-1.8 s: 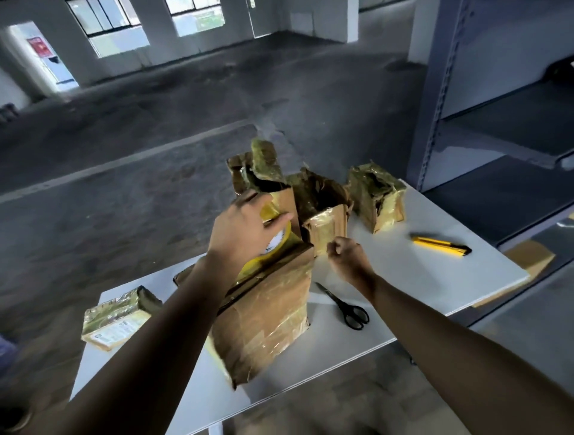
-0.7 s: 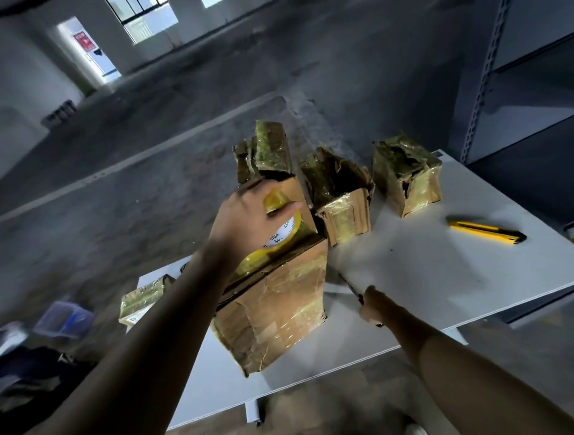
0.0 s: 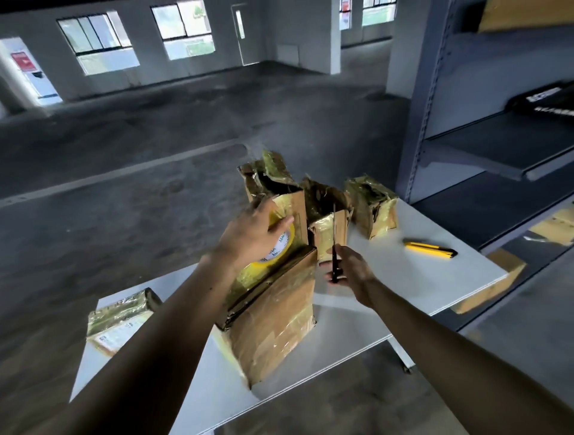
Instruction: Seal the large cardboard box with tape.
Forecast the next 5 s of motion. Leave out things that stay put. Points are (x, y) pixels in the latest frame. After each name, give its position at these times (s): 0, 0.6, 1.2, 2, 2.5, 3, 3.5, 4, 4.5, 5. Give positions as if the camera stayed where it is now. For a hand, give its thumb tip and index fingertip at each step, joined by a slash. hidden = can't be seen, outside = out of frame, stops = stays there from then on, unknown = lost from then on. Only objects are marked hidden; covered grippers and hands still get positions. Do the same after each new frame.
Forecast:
large plain brown cardboard box: (267, 314) (258, 312) (258, 312) (258, 312) (258, 312) (258, 312) (258, 312) (258, 312) (284, 303) (274, 313)
yellow tape roll: (274, 242) (242, 259) (230, 250) (231, 243) (224, 242) (210, 221) (222, 228) (283, 216) (350, 215) (354, 269)
black scissors: (335, 256) (304, 270) (289, 290) (271, 279) (268, 280) (260, 271) (284, 238) (315, 215) (372, 211) (367, 257)
left hand: (293, 217)/(275, 204) (267, 230)/(254, 239) (247, 211)/(245, 233) (249, 213)/(246, 226) (237, 215)/(243, 221) (201, 189)/(223, 201) (223, 208)/(235, 217) (276, 212)/(286, 218) (335, 203)/(326, 206) (338, 237)/(328, 245)
right hand: (335, 250)/(327, 256) (301, 280)/(307, 266) (291, 301)/(295, 285) (272, 288)/(279, 282) (267, 283)/(283, 265) (265, 281)/(278, 267) (284, 245)/(292, 240) (311, 217)/(314, 210) (364, 218)/(367, 215) (361, 265)/(365, 268)

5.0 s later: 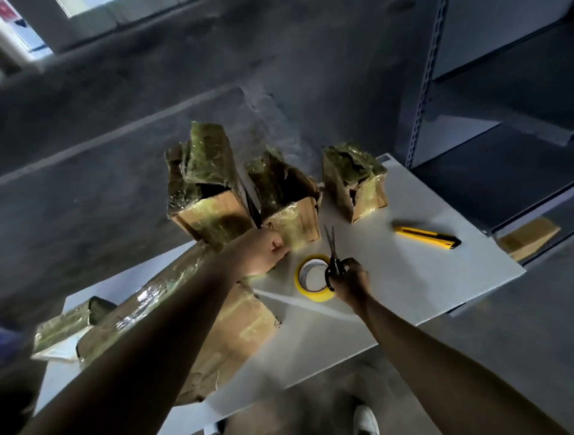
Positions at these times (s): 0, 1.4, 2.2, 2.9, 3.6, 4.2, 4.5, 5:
large plain brown cardboard box: (220, 332) (216, 326) (210, 323) (216, 320) (217, 310) (191, 339) (201, 344) (216, 346)
yellow tape roll: (316, 277) (313, 303) stops
black scissors: (335, 260) (333, 273) stops
left hand: (286, 246)/(275, 256) (182, 268)/(177, 244) (133, 340)/(103, 332) (129, 322)/(102, 323) (99, 341)/(95, 338) (59, 344)/(74, 331) (66, 369)/(79, 355) (106, 363)/(104, 351)
right hand: (327, 269)/(334, 271) (222, 250)/(223, 271) (191, 292)/(221, 276) (194, 282)/(228, 271) (175, 257)/(191, 288) (135, 346)/(184, 315) (145, 338)/(167, 328) (146, 356)/(175, 324)

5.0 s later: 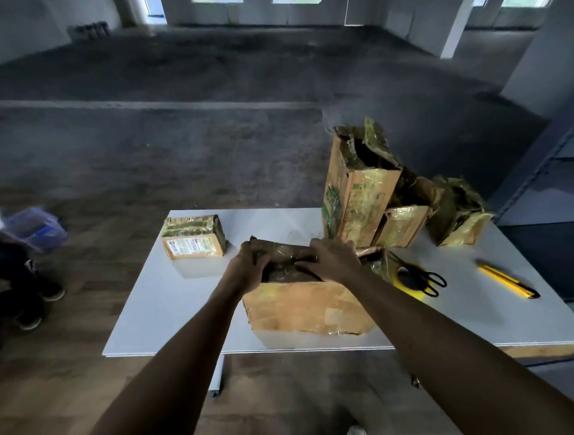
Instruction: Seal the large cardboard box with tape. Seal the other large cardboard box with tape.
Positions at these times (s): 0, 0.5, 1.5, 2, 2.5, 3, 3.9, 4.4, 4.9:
large plain brown cardboard box: (303, 294) (304, 293) (322, 295) (325, 291) (327, 291) (329, 292) (329, 291) (333, 287) (301, 281)
left hand: (268, 254)/(259, 248) (267, 254)/(256, 253) (334, 256)/(322, 231) (339, 250)/(331, 257) (359, 260)/(333, 258) (352, 245)/(341, 251) (312, 246)/(298, 233) (337, 271)/(313, 248) (302, 253)/(303, 250)
right hand: (295, 263)/(313, 252) (295, 265)/(313, 255) (340, 272)/(382, 235) (356, 257)/(369, 252) (363, 252)/(373, 253) (365, 257)/(372, 256) (356, 290)/(354, 243) (351, 273)/(352, 230) (325, 269)/(335, 225)

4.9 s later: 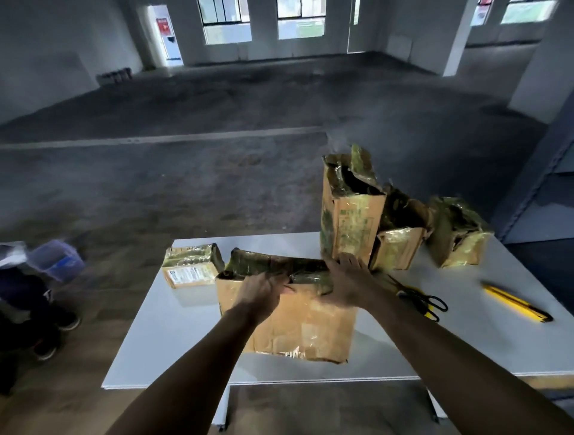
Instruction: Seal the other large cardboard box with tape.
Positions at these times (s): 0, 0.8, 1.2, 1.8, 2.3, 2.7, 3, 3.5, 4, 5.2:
large plain brown cardboard box: (287, 309) (249, 235) (256, 221) (261, 241) (259, 244) stops
large cardboard box with green tree print: (352, 211) (352, 211) (352, 211) (352, 211) (352, 211) (352, 211) (352, 211) (346, 217) (343, 219) (345, 274)
left hand: (289, 281)/(292, 278) (233, 237)/(234, 223) (218, 225)/(204, 215) (227, 224)/(218, 250) (222, 256)/(214, 246) (238, 236)/(240, 234) (267, 226)/(271, 227) (321, 202)/(316, 196) (375, 175)/(333, 172) (319, 232)/(330, 231)
right hand: (312, 296)/(323, 251) (266, 238)/(284, 215) (283, 243)/(287, 209) (292, 231)/(310, 226) (289, 262)/(298, 249) (291, 237)/(300, 231) (314, 216)/(319, 215) (356, 189)/(379, 170) (367, 196)/(359, 184) (374, 225)/(371, 226)

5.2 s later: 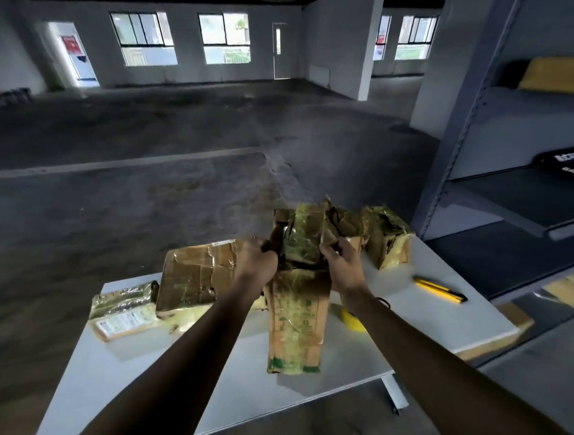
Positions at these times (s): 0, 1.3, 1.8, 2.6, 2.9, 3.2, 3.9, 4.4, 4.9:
large cardboard box with green tree print: (299, 291) (294, 295) (289, 289) (317, 293) (311, 293) (311, 292) (311, 296) (310, 288) (312, 292)
left hand: (269, 255)/(279, 253) (256, 219)/(242, 243) (279, 251)/(268, 263) (314, 231)/(275, 220) (303, 240)/(294, 256) (340, 252)/(309, 234) (274, 279)/(293, 255) (258, 272)/(257, 268) (267, 261)/(264, 257)
right hand: (319, 242)/(317, 243) (350, 224)/(349, 237) (338, 224)/(342, 230) (369, 240)/(371, 240) (353, 242)/(353, 248) (335, 247)/(343, 256) (336, 241)/(335, 244) (353, 246)/(353, 240) (320, 270)/(330, 250)

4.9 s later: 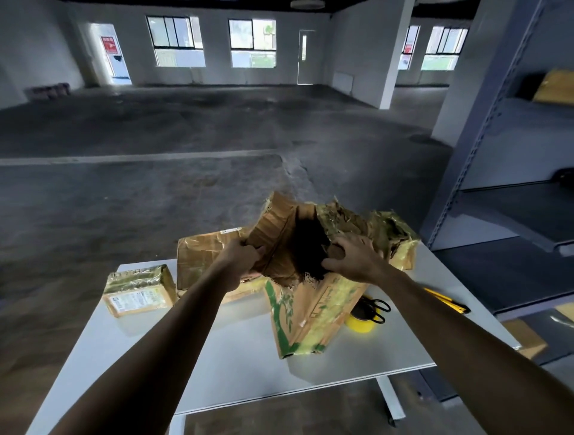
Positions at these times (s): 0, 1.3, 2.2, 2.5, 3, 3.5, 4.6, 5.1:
large cardboard box with green tree print: (309, 285) (312, 283) (321, 287) (321, 278) (310, 275) (315, 272) (331, 248) (331, 248)
black scissors: (371, 308) (371, 308) (371, 308) (371, 308) (371, 308) (371, 308) (380, 290) (390, 313)
left hand: (267, 250)/(266, 247) (324, 225)/(324, 222) (310, 251)/(313, 231) (304, 247)/(315, 230) (299, 239)/(297, 229) (368, 234)/(368, 236) (384, 261)/(374, 262) (385, 250)/(377, 253)
right hand: (316, 262)/(329, 246) (328, 254)/(334, 236) (320, 255)/(337, 229) (314, 244)/(333, 224) (326, 230)/(334, 224) (371, 254)/(367, 257) (383, 301)/(384, 295) (362, 347)/(361, 324)

